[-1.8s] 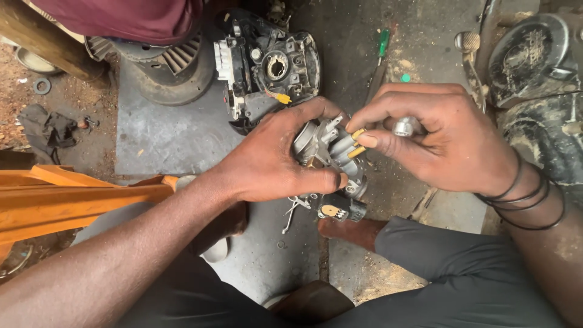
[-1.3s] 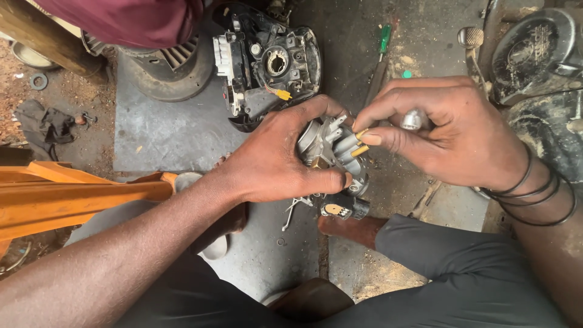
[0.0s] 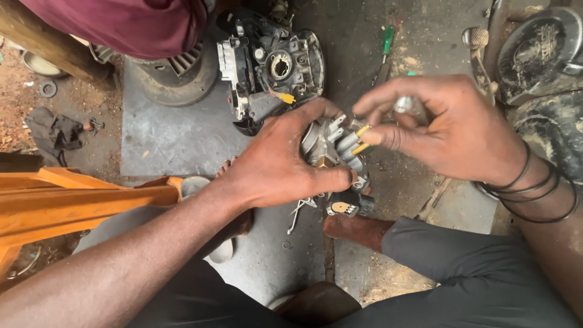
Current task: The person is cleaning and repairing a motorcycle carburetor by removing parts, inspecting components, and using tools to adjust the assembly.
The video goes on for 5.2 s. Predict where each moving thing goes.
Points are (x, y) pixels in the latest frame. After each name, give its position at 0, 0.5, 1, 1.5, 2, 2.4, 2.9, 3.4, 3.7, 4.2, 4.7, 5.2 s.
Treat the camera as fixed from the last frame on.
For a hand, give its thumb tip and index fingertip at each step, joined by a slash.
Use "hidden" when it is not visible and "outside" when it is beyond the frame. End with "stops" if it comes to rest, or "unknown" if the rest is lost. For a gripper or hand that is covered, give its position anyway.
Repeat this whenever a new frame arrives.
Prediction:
silver metal carburetor body: (335, 159) (336, 166) (345, 173) (339, 156) (325, 157) (320, 148) (316, 134) (316, 139) (316, 141) (315, 144) (325, 163) (321, 163)
silver ring spanner: (407, 108) (401, 123) (398, 141) (505, 76) (467, 88) (476, 82) (482, 89) (470, 97) (468, 98) (454, 109) (399, 129) (399, 133)
long brass carburetor jet: (363, 130) (360, 142) (365, 148) (363, 108) (345, 119) (339, 106) (334, 91) (330, 102) (332, 100) (332, 103) (350, 131) (347, 136)
left hand: (342, 180)/(340, 126) (349, 186)/(344, 134) (354, 197)/(322, 130) (353, 191)/(328, 131) (346, 169)/(318, 116) (336, 159)/(308, 104) (331, 144)/(299, 86) (330, 147)/(300, 96) (329, 149)/(299, 98) (327, 154)/(306, 102) (342, 176)/(313, 123) (339, 188)/(312, 124)
right hand: (369, 146)/(356, 116) (367, 146)/(364, 129) (367, 157)/(355, 147) outside (512, 5)/(438, 9) outside outside outside/(440, 10) outside/(438, 11) (457, 44)/(404, 61) (354, 146)/(356, 146) (355, 153)/(359, 151)

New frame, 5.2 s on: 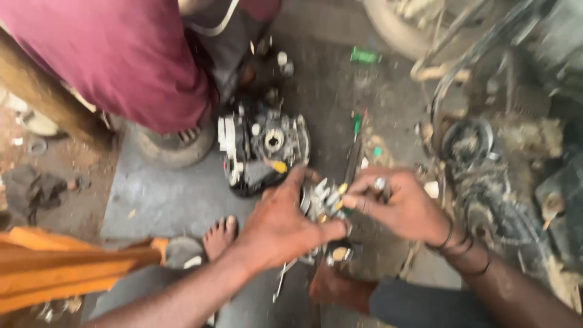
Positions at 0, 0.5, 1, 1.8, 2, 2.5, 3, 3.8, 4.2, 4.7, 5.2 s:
silver metal carburetor body: (325, 211) (326, 214) (327, 214) (326, 217) (326, 215) (324, 211) (328, 209) (323, 190) (330, 191) (312, 194) (312, 188)
silver ring spanner: (382, 188) (388, 179) (391, 189) (386, 188) (390, 192) (415, 176) (395, 164) (323, 236) (298, 262) (298, 275) (298, 275)
long brass carburetor jet: (342, 190) (347, 193) (349, 195) (347, 199) (350, 197) (363, 185) (359, 175) hidden hidden hidden hidden
left hand: (343, 231)/(314, 180) (341, 237)/(317, 179) (341, 239)/(320, 182) (338, 243)/(321, 184) (343, 241)/(322, 181) (338, 241)/(318, 175) (338, 237)/(318, 176) (348, 215)/(315, 155) (348, 210)/(320, 147) (324, 219)/(317, 163) (326, 211)/(318, 159)
right hand: (349, 203)/(351, 202) (355, 199)/(348, 190) (358, 202)/(347, 190) (353, 206)/(347, 194) (356, 206)/(346, 193) (378, 188)/(366, 179) (370, 171)/(368, 166) (286, 222)/(283, 214) (287, 247)/(287, 238) (290, 242)/(289, 247) (288, 259)/(288, 263)

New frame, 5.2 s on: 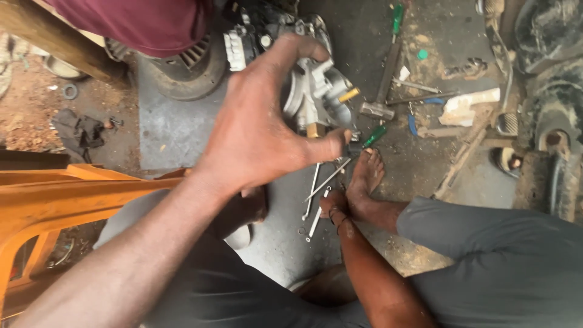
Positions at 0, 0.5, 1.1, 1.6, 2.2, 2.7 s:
silver metal carburetor body: (316, 102) (307, 86) (304, 92) (351, 80) (372, 83) (342, 103)
left hand: (336, 131)/(322, 59) (333, 94)/(300, 42) (271, 34)/(280, 48) (320, 43)/(317, 70) (326, 49)/(318, 73) (368, 122)/(326, 55)
right hand: (321, 197)/(321, 201) (326, 121)/(325, 117) (338, 116)/(340, 63) (397, 91)/(362, 80) (413, 93)/(355, 84) (391, 112)/(372, 94)

